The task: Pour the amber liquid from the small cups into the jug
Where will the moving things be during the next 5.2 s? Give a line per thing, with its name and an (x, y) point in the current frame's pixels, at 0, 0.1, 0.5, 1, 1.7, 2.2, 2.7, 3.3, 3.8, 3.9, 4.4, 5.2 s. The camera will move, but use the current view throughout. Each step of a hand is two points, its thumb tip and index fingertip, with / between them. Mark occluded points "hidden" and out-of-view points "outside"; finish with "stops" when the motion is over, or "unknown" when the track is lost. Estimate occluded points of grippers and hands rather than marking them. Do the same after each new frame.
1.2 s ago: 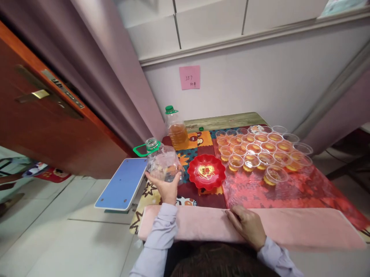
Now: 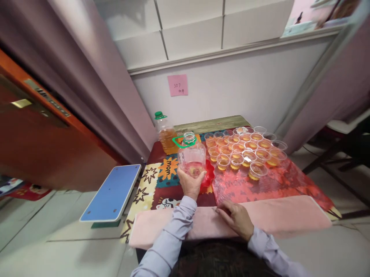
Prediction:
small clear plastic cup: (257, 171) (257, 171) (257, 171) (258, 170) (225, 129) (197, 124) (195, 125) (195, 124) (194, 123) (193, 123) (190, 124) (233, 169)
left hand: (203, 171)/(182, 164) (201, 171)/(183, 163) (191, 171)/(182, 156) (185, 169)/(173, 153) (159, 176)/(150, 176) stops
right hand: (218, 208)/(220, 212) (224, 200)/(223, 201) (254, 174)/(270, 166) (250, 170)/(260, 167) (217, 136)/(222, 121) (192, 133)/(195, 119) (196, 131)/(192, 119) (197, 128)/(190, 116) (197, 128)/(187, 116) (198, 128)/(187, 116) (197, 128)/(183, 119) (226, 177)/(231, 167)

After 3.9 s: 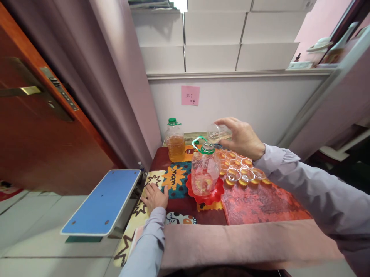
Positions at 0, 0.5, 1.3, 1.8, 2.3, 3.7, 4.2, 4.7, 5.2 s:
small clear plastic cup: (219, 133) (216, 134) (252, 184) (240, 199) stops
small clear plastic cup: (284, 175) (284, 175) (284, 175) (284, 175) (284, 175) (283, 169) (280, 166) (268, 175) (243, 197)
right hand: (223, 139)/(213, 126) (223, 139)/(210, 128) (247, 193)/(249, 182) (236, 207)/(240, 191) (282, 177)/(295, 174) (285, 172)/(282, 161) (285, 169)/(276, 158) (264, 180)/(266, 168) (241, 204)/(251, 184)

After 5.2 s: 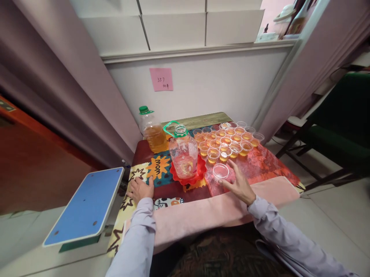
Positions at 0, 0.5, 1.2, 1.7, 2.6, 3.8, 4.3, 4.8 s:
small clear plastic cup: (220, 175) (204, 191) (198, 191) stops
small clear plastic cup: (221, 172) (203, 188) (198, 190) stops
small clear plastic cup: (246, 148) (246, 148) (246, 148) (247, 148) (212, 122) (191, 121) stops
right hand: (219, 178)/(226, 160) (201, 195)/(204, 176) (243, 149)/(253, 143) (241, 149)/(246, 145) (207, 128)/(206, 117) (188, 130)/(188, 117) stops

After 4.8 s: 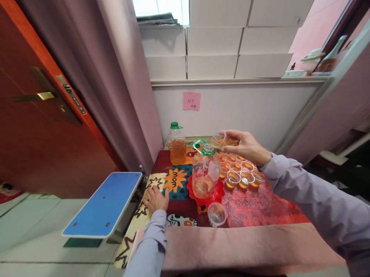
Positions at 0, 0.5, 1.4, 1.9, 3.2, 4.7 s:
small clear plastic cup: (221, 142) (223, 139) (221, 139) (220, 138) (219, 140) (240, 135)
right hand: (220, 149)/(218, 135) (221, 148)/(219, 133) (221, 146)/(217, 132) (222, 145)/(215, 132) (222, 145)/(212, 132) (235, 144)/(239, 124)

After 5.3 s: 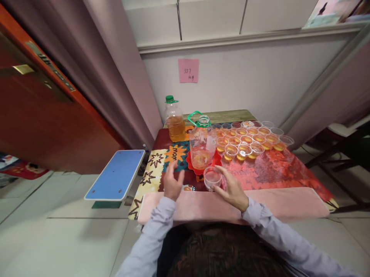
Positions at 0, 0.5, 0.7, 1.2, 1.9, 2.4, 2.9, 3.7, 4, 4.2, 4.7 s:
small clear plastic cup: (212, 179) (209, 182) (210, 180) (171, 170) stops
small clear plastic cup: (256, 151) (256, 151) (256, 151) (256, 150) (271, 145) (235, 111) (217, 110) (217, 109) stops
left hand: (181, 171)/(175, 162) (217, 193)/(203, 174) (218, 187)/(206, 174) (180, 171)/(167, 169) (180, 173)/(171, 169) stops
right hand: (213, 185)/(215, 166) (209, 192)/(208, 172) (207, 195)/(209, 170) (250, 153)/(258, 146) (262, 145)/(269, 141) (231, 116)/(230, 105) (214, 117)/(212, 105) (217, 116)/(212, 103) (217, 114)/(211, 101) stops

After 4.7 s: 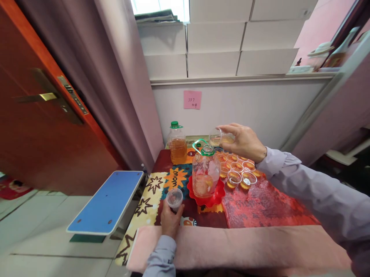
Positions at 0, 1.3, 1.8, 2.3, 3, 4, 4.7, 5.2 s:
small clear plastic cup: (220, 138) (216, 139) (215, 139) (214, 139) (217, 135) (178, 207) (174, 206) (174, 205)
left hand: (181, 204)/(173, 198) (181, 204)/(173, 198) (181, 204)/(173, 199) (181, 204)/(173, 199) (182, 204)/(174, 197) (188, 214)/(179, 206) (184, 210)/(173, 202) (183, 211)/(172, 201)
right hand: (223, 142)/(215, 130) (221, 142)/(210, 130) (220, 142)/(209, 130) (221, 141)/(207, 130) (222, 141)/(214, 122) (225, 215)/(228, 193) unknown

